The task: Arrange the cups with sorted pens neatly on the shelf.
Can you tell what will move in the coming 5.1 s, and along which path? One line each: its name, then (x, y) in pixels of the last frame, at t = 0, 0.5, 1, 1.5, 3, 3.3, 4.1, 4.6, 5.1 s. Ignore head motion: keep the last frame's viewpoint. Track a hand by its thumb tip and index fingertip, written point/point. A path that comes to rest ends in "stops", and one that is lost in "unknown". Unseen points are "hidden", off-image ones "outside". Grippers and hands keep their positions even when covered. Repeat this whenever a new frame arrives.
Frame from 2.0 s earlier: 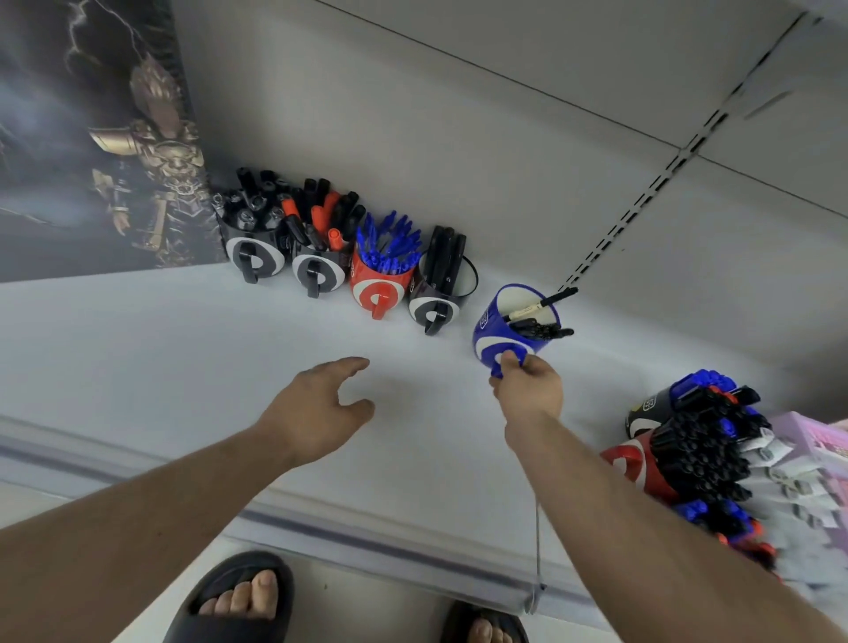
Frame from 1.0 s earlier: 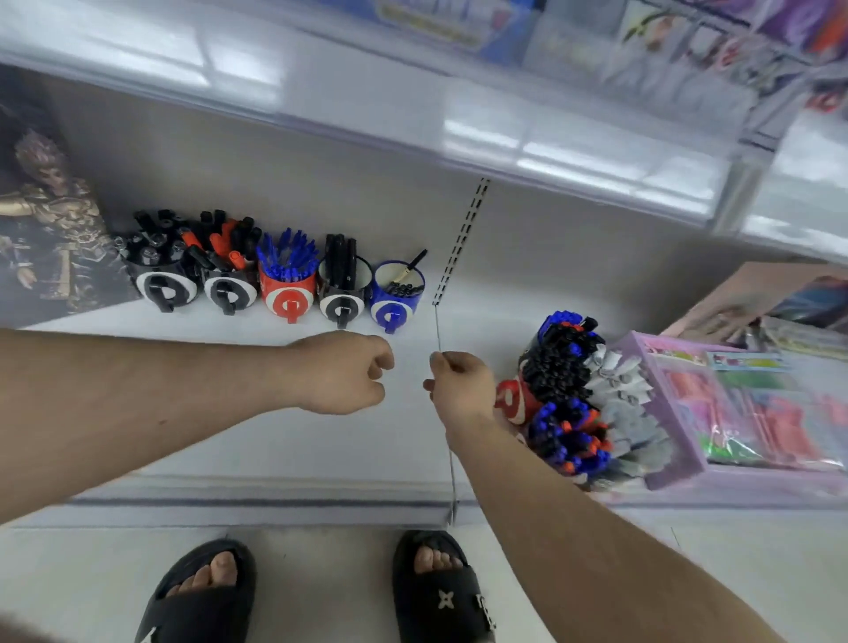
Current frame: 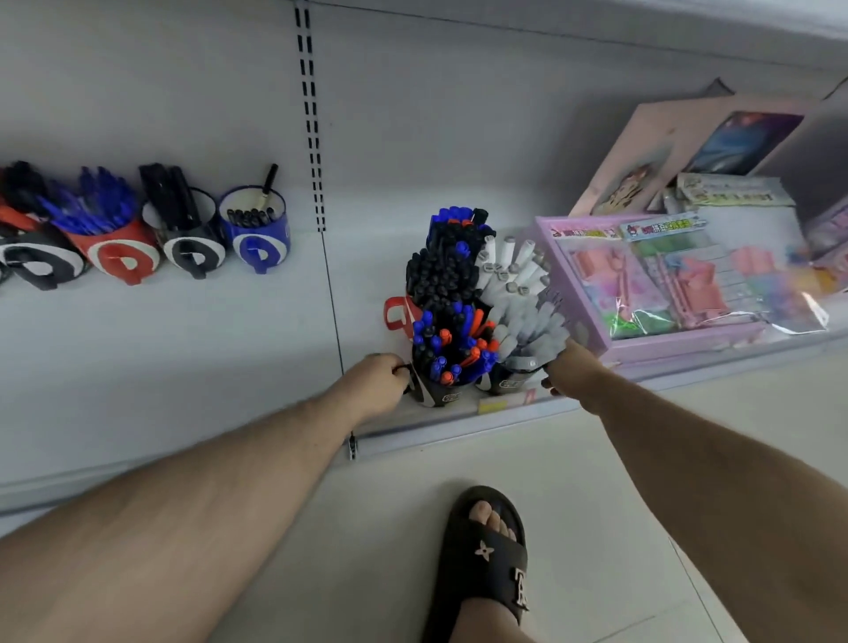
black cup with blue, orange and black pens: (449, 358) (426, 358) (203, 329) outside outside outside outside stops
black cup with translucent gray-capped pens: (525, 345) (512, 355) (382, 339) (164, 295) (3, 296) outside outside stops
left hand: (404, 367)/(403, 385) (383, 365)/(379, 385) (166, 373)/(162, 389) outside outside outside (61, 295)/(52, 272) (394, 302)/(390, 291) (404, 321)/(401, 331)
right hand: (542, 356)/(535, 352) (549, 382)/(547, 384) (424, 364)/(420, 376) (181, 336)/(171, 348) outside outside (103, 312)/(76, 310) (460, 330)/(447, 332) (511, 330)/(525, 304)

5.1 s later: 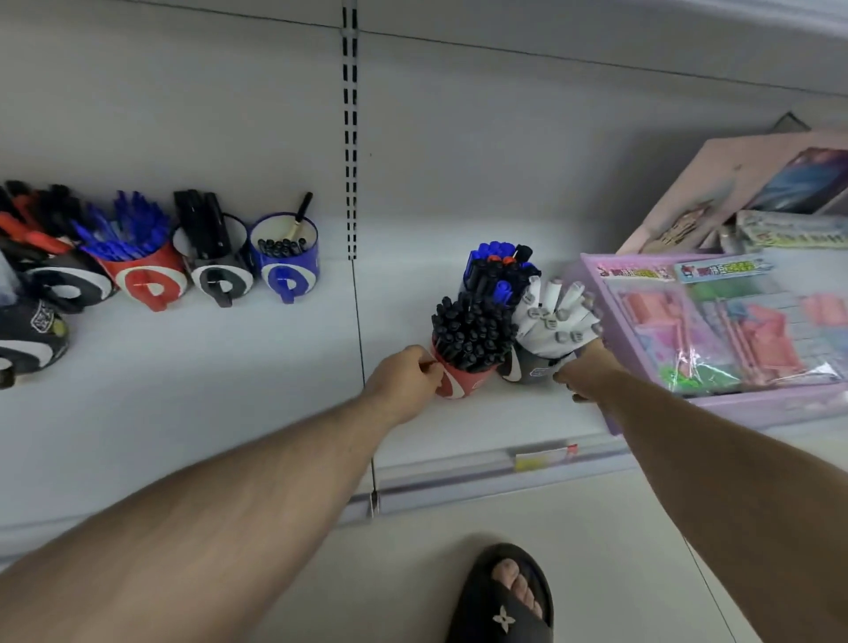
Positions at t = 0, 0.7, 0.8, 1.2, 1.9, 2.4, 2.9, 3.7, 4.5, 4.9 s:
red cup with black pens: (468, 346) (398, 341) (357, 325) (98, 339) (43, 328) (55, 310) (64, 303) stops
black cup with white pens: (546, 333) (490, 357) (464, 348) (285, 315) (177, 325) (166, 304) stops
black cup with thick blue, black and red markers: (498, 273) (498, 273) (498, 273) (498, 273) (498, 273) (498, 273) (498, 273) (498, 273) (469, 312) (472, 307)
left hand: (437, 364)/(433, 375) (371, 365)/(375, 387) (335, 355)/(338, 380) (83, 380)/(102, 410) (50, 368)/(74, 384) (65, 349)/(101, 360) (74, 334)/(103, 351) (398, 324)/(388, 307) (386, 388)/(379, 367) (269, 378)/(256, 358)
right hand: (552, 378)/(568, 349) (508, 408)/(506, 421) (481, 401)/(480, 415) (310, 375)/(294, 399) (191, 375)/(171, 389) (166, 352)/(150, 367) (156, 347)/(147, 365) (495, 335)/(503, 328) (489, 351)/(502, 313) (491, 341)/(509, 292)

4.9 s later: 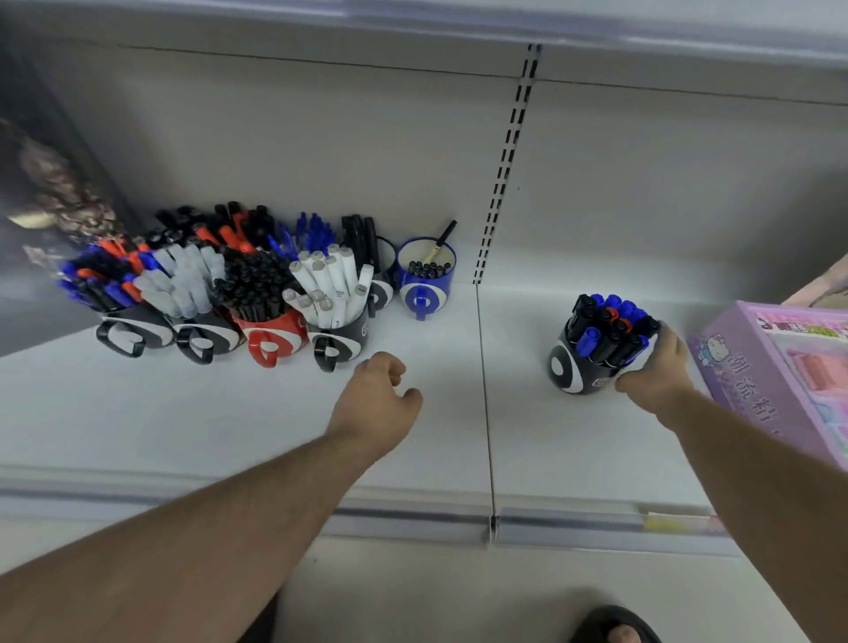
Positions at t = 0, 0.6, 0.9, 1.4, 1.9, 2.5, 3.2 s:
black cup with thick blue, black and red markers: (600, 345) (543, 373) (452, 342) (408, 320) stops
left hand: (413, 389)/(402, 368) (391, 377)/(368, 354) (323, 353)/(296, 331) (328, 345)/(306, 327) (330, 345)/(308, 327) (257, 335)/(243, 328) (310, 353)/(295, 337)
right hand: (623, 383)/(646, 334) (564, 410)/(556, 429) (460, 382)/(442, 386) (403, 353)/(396, 356) (386, 346)/(383, 360) (383, 351)/(396, 361) (467, 257)/(457, 280)

